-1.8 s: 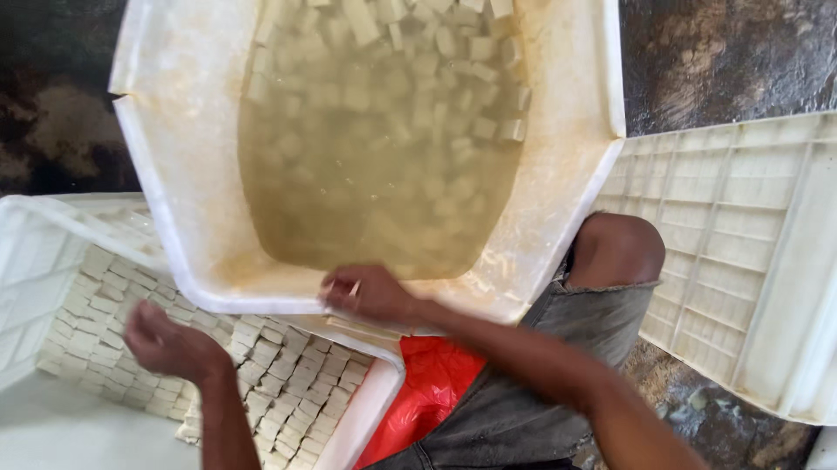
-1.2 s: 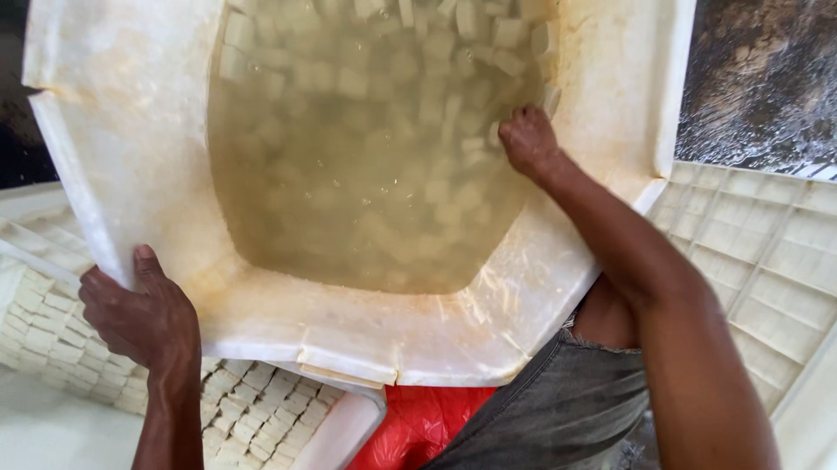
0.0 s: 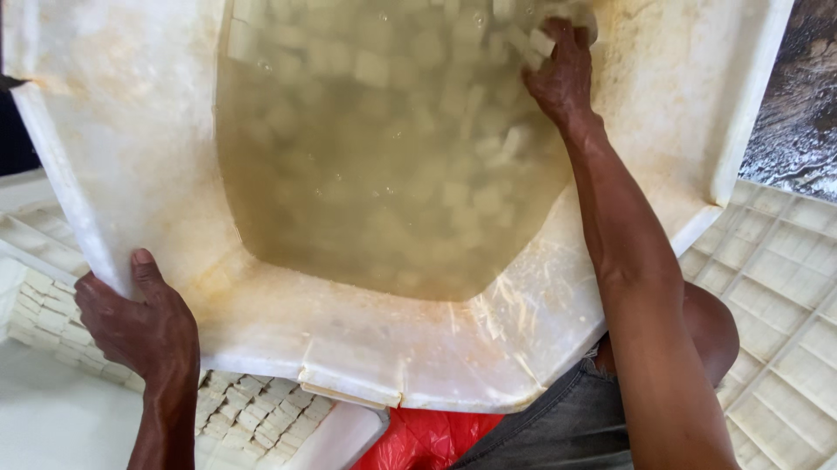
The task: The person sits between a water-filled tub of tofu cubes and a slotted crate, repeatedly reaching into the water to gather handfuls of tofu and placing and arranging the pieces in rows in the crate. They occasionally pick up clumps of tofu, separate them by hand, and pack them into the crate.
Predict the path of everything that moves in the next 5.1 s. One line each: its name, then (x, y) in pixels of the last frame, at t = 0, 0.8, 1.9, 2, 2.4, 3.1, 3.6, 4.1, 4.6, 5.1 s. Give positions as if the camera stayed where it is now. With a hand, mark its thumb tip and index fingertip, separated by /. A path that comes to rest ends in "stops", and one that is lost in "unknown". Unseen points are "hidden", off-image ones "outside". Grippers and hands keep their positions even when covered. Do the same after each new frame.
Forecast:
handful of white tofu cubes: (541, 43) outside (166, 292) (196, 265) (218, 260) hidden hidden hidden hidden hidden
left hand: (145, 261)/(115, 279) (151, 259)/(122, 280) (147, 310)/(128, 291) (182, 293)/(159, 267) (212, 263)/(189, 248) (210, 272)/(195, 261) (168, 191)/(81, 172) (164, 226)/(120, 213) (160, 222)/(110, 206) (158, 222)/(110, 208)
right hand: (519, 61)/(543, 9) outside (202, 300)/(150, 291) (238, 260)/(196, 270) (242, 256)/(212, 231) (177, 345)/(131, 345) outside outside outside outside

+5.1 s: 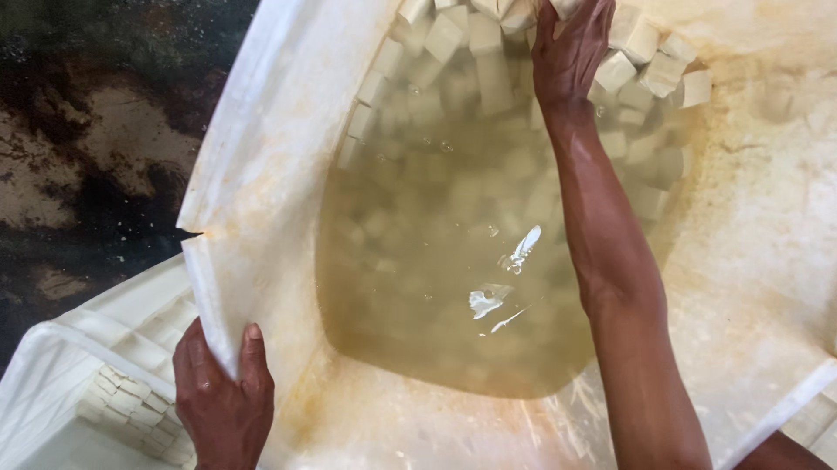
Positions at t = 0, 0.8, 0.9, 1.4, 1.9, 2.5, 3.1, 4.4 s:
handful of white tofu cubes: (564, 8) outside outside (476, 28) (477, 48) (216, 458) (264, 378) hidden
left hand: (254, 331)/(211, 316) (257, 326)/(217, 311) (258, 325)/(217, 311) (259, 322)/(223, 307) (267, 299)/(231, 290) (83, 416)/(90, 380) (251, 404)/(242, 372) (304, 388)/(284, 366)
right hand: (548, 2)/outside outside (484, 14)/outside (465, 48)/(482, 8) (448, 73)/(493, 4) outside/(190, 423) (284, 377)/(258, 352) (467, 121)/(479, 49)

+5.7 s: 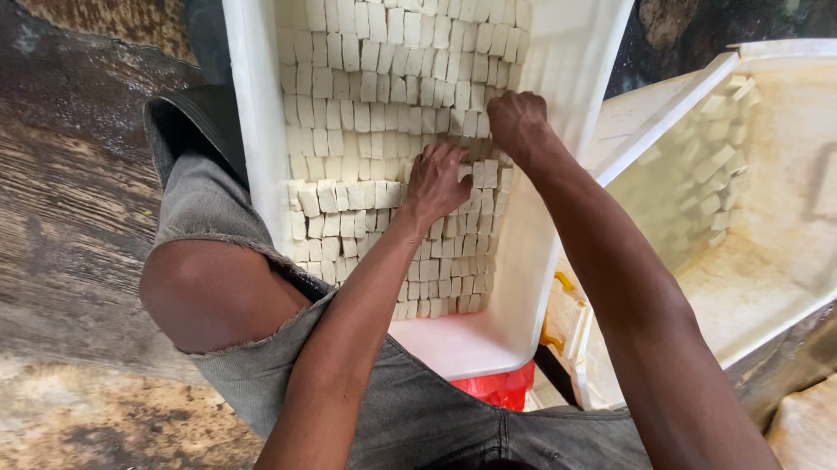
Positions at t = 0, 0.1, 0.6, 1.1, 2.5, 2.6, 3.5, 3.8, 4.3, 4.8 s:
handful of white tofu cubes: hidden hidden hidden hidden (681, 173) (675, 161) (670, 153) (676, 172) (676, 114) (697, 115)
left hand: (470, 174)/(471, 143) (472, 171)/(472, 142) (495, 105)/(499, 88) (601, 125)/(601, 87) (579, 130)/(570, 108) (576, 127)/(568, 105) (575, 125)/(567, 103) (577, 124)/(568, 104) (579, 125)/(571, 104) (588, 123)/(577, 103)
right hand: (500, 133)/(499, 124) (498, 123)/(494, 103) (718, 239)/(727, 234) (655, 158)/(633, 163) (687, 167)/(706, 169) (677, 151)/(707, 147) (667, 129)/(696, 151) (686, 155)/(685, 175) (652, 99)/(715, 106) (690, 90)/(723, 110)

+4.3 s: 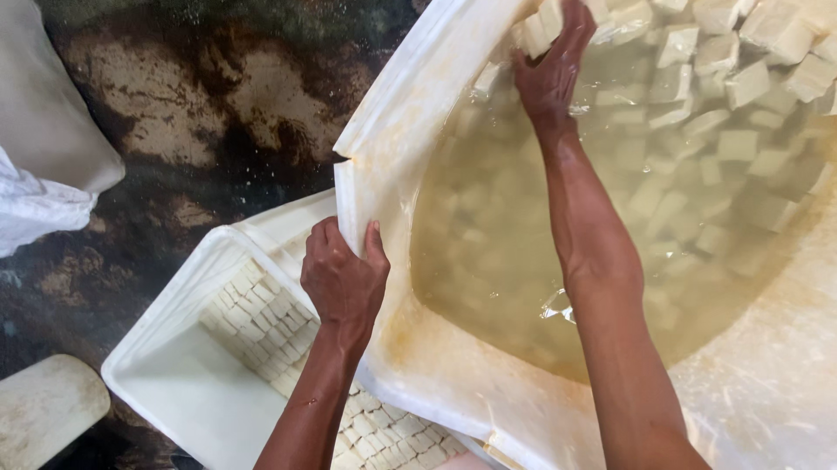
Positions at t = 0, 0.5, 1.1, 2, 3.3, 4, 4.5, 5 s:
handful of white tofu cubes: (545, 26) (560, 7) (439, 247) outside outside (283, 355) (313, 354) (311, 370)
left hand: (374, 227)/(346, 227) (378, 220)/(349, 222) (366, 204)/(343, 181) outside outside (253, 380)/(243, 351) (303, 362)/(294, 344) (321, 365)/(302, 348)
right hand: (511, 40)/outside (510, 12)/outside (443, 309)/(450, 198) outside outside (312, 363)/(262, 355) (327, 353)/(300, 341) (291, 379)/(269, 365)

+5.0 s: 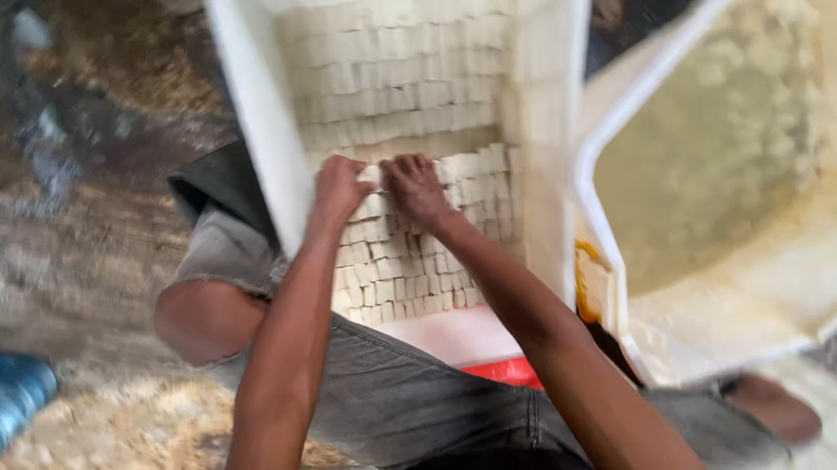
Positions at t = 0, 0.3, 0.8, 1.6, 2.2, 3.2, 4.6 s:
handful of white tofu cubes: hidden hidden hidden (671, 85) (691, 68) (697, 166) (592, 359)
left hand: (384, 178)/(369, 152) (374, 183)/(353, 148) (613, 109)/(594, 68) (589, 114)/(570, 91) (593, 110)/(572, 92) (671, 222)/(720, 116) (562, 359)/(586, 288)
right hand: (369, 169)/(362, 139) (475, 241)/(482, 217) (736, 136)/(761, 100) (662, 95)/(678, 59) (694, 45)/(704, 67) (701, 169)/(717, 154) (613, 410)/(675, 381)

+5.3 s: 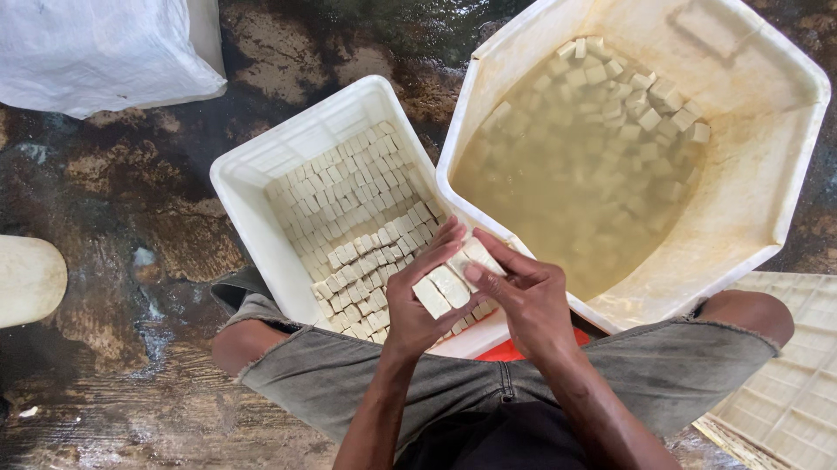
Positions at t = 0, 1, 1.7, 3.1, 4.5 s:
handful of white tofu cubes: (456, 277) (482, 259) (415, 253) (332, 270) hidden
single white tofu cube: (430, 298) (427, 290) hidden (244, 255) (413, 205)
left hand: (482, 298)/(459, 244) (460, 320)/(449, 223) (353, 255)/(368, 237) (219, 250)/(231, 235) (290, 203)/(309, 201)
right hand: (473, 271)/(477, 234) (473, 279)/(482, 224) (410, 271)/(417, 226) (336, 280)/(324, 270) (421, 206)/(410, 200)

